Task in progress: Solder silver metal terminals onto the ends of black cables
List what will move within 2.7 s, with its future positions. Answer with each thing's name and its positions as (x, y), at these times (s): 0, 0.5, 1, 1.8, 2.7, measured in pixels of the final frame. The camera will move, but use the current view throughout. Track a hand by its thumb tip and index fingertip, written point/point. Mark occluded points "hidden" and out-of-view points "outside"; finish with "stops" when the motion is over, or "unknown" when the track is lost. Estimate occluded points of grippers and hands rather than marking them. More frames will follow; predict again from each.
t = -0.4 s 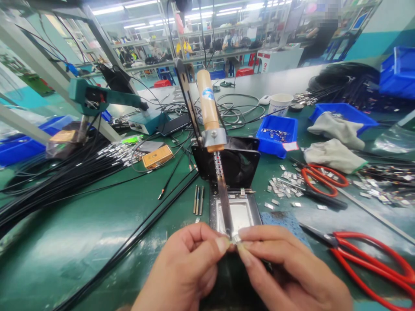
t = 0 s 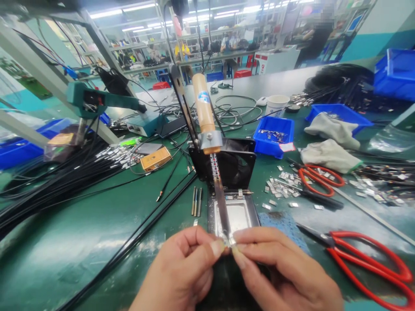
left hand: (222, 238)/(212, 257) (224, 237)/(213, 257) (222, 237)/(214, 258) (225, 244)/(221, 261) (223, 241)/(219, 260)

